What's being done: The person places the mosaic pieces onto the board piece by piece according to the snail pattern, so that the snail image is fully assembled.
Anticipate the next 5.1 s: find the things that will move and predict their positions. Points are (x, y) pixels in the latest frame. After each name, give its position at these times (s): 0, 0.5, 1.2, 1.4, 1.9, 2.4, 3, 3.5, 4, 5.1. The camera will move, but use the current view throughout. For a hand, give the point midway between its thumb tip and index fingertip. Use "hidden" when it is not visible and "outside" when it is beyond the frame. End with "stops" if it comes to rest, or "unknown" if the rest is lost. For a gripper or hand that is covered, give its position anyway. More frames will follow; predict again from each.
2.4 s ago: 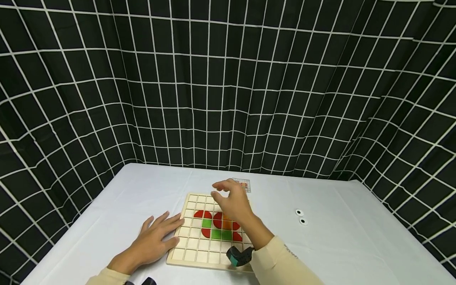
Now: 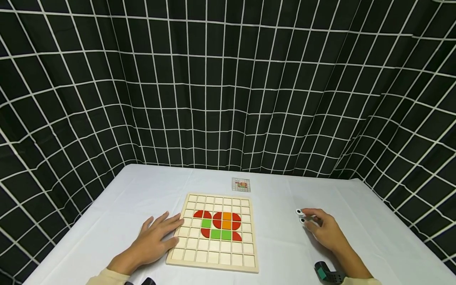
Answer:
white round eye piece with black pupil: (302, 220) (302, 222) (300, 216) (297, 212) (275, 200) (237, 193) (213, 194) (209, 203) stops
right hand: (309, 216) (305, 221) (303, 217) (299, 213) (277, 201) (240, 195) (215, 195) (211, 203) (211, 206) (250, 179)

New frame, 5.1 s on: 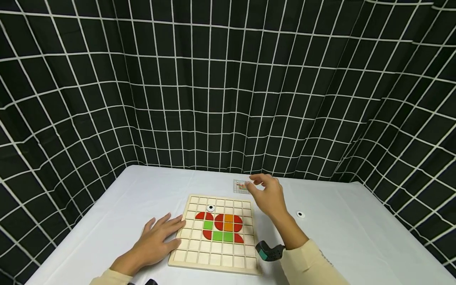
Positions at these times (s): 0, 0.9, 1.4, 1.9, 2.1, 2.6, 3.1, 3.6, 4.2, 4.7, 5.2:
white round eye piece with black pupil: (300, 214) (300, 214) (300, 214) (300, 214) (300, 213) (302, 215) (302, 214) (288, 200) (247, 189) (220, 190) (204, 198)
right hand: (252, 181) (307, 186) (312, 200) (306, 211) (305, 213) (305, 216) (305, 215) (290, 201) (250, 191) (223, 192) (207, 200)

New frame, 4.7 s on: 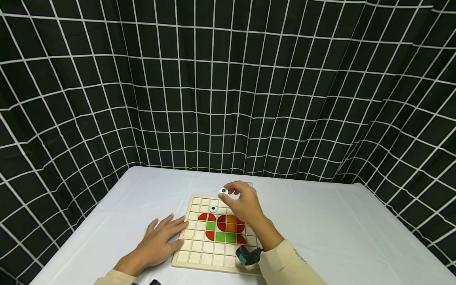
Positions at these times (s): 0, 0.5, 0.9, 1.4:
white round eye piece with black pupil: (224, 191) (207, 199) (205, 205) hidden
right hand: (226, 193) (210, 200) (207, 206) unknown

